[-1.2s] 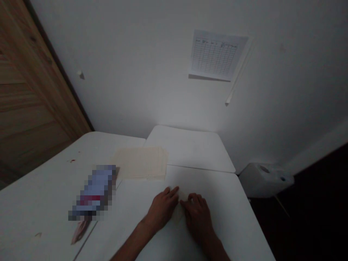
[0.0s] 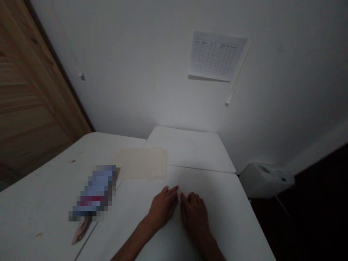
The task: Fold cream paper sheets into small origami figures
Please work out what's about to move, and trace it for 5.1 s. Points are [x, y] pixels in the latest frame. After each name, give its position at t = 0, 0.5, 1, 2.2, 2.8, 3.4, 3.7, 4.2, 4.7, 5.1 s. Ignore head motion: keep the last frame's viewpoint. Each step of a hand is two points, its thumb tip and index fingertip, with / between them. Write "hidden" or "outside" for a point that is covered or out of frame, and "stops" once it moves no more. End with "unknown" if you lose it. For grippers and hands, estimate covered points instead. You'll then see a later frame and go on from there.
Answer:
folded cream origami paper: [178, 206] [180, 207] [180, 207] [173, 205] [176, 204] [177, 208] [180, 206] [183, 187] [180, 200] [180, 201]
left hand: [174, 200]/[177, 202] [174, 200]/[179, 192] [174, 201]/[178, 194] [160, 216]/[166, 208] [169, 199]/[171, 195] [169, 199]/[171, 200] [172, 198]/[172, 195] [171, 191]/[176, 188] [162, 205]/[174, 202] [171, 208]/[174, 205]
right hand: [184, 203]/[180, 195] [189, 208]/[185, 196] [192, 207]/[190, 202] [185, 200]/[179, 189] [185, 199]/[184, 193] [187, 200]/[185, 200] [186, 199]/[187, 197] [193, 190]/[190, 191] [192, 204]/[186, 203] [189, 207]/[183, 205]

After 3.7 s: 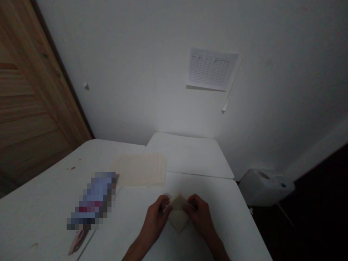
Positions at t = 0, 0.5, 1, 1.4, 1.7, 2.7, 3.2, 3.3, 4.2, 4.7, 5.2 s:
folded cream origami paper: [179, 213] [182, 193] [179, 207] [179, 208] [178, 208] [179, 208] [179, 212] [179, 212] [180, 209] [184, 209] [184, 209]
left hand: [171, 205]/[171, 202] [170, 197]/[175, 194] [161, 213]/[173, 209] [171, 216]/[174, 212] [172, 213]/[175, 210] [169, 206]/[172, 199] [168, 203]/[170, 209] [168, 203]/[169, 210] [172, 220]/[179, 204] [178, 224]/[183, 213] [178, 224]/[183, 215]
right hand: [186, 206]/[186, 204] [192, 196]/[189, 197] [191, 211]/[185, 210] [188, 214]/[183, 213] [186, 213]/[180, 212] [190, 204]/[188, 204] [194, 204]/[190, 207] [194, 204]/[189, 207] [193, 209]/[188, 209] [193, 209]/[186, 207] [192, 211]/[186, 207]

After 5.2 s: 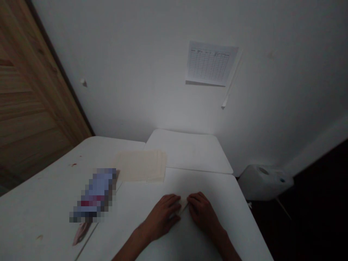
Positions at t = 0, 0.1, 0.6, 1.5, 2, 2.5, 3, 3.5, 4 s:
right hand: [192, 205]/[185, 201] [191, 204]/[185, 202] [188, 203]/[185, 202] [188, 203]/[184, 201] [188, 207]/[182, 200] [189, 209]/[180, 200] [192, 212]/[183, 200] [195, 211]/[190, 201] [195, 207]/[192, 197]

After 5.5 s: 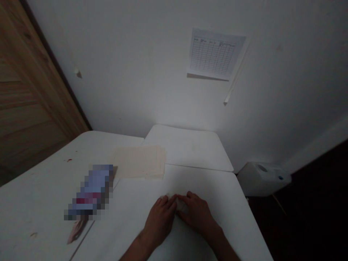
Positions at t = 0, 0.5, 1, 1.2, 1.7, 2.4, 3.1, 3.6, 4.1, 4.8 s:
folded cream origami paper: [178, 204] [173, 202] [176, 203] [177, 203] [180, 202] [179, 201] [178, 191] [178, 191] [181, 197] [181, 198]
left hand: [169, 212]/[178, 207] [163, 210]/[166, 198] [164, 217]/[178, 203] [166, 216]/[177, 202] [173, 212]/[177, 202] [173, 204]/[174, 191] [174, 187]/[173, 185] [177, 192]/[176, 184] [177, 196]/[179, 184] [174, 198]/[180, 196]
right hand: [179, 212]/[177, 197] [180, 213]/[178, 197] [179, 212]/[178, 197] [183, 208]/[181, 197] [192, 206]/[190, 196] [187, 202]/[188, 199] [184, 199]/[185, 199] [184, 199]/[184, 198] [187, 197]/[186, 187] [190, 201]/[184, 197]

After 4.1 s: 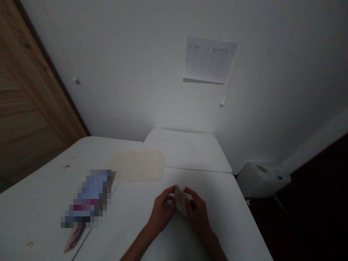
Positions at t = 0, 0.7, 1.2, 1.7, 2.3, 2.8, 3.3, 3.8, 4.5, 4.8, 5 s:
folded cream origami paper: [181, 200] [180, 201] [179, 201] [178, 203] [178, 204] [180, 205] [180, 206] [181, 206] [180, 206] [178, 207] [176, 207]
left hand: [176, 199]/[177, 187] [173, 202]/[179, 199] [171, 205]/[180, 199] [168, 209]/[181, 203] [176, 212]/[180, 205] [176, 216]/[182, 206] [178, 214]/[182, 210] [179, 211]/[181, 210] [178, 211]/[182, 208] [173, 216]/[178, 205] [167, 223]/[173, 208]
right hand: [186, 200]/[185, 190] [190, 204]/[183, 200] [188, 205]/[180, 201] [187, 207]/[177, 206] [182, 211]/[178, 208] [184, 210]/[180, 200] [185, 205]/[178, 199] [188, 209]/[184, 205] [182, 199]/[177, 197] stops

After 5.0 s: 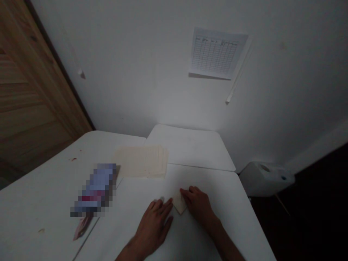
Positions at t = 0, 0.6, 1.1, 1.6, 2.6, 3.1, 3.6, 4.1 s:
folded cream origami paper: [179, 202] [182, 203] [183, 202] [182, 202] [183, 202] [182, 205] [182, 195] [182, 196]
left hand: [170, 217]/[176, 203] [178, 203]/[183, 204] [181, 206]/[185, 204] [179, 219]/[185, 210] [176, 202]/[179, 197] [178, 197]/[179, 198] [179, 196]/[182, 197] [175, 196]/[175, 198]
right hand: [185, 195]/[180, 191] [185, 195]/[181, 193] [185, 196]/[183, 196] [186, 198]/[182, 194] [182, 218]/[183, 192] [185, 201]/[185, 199] [185, 197]/[183, 198] [193, 198]/[190, 198]

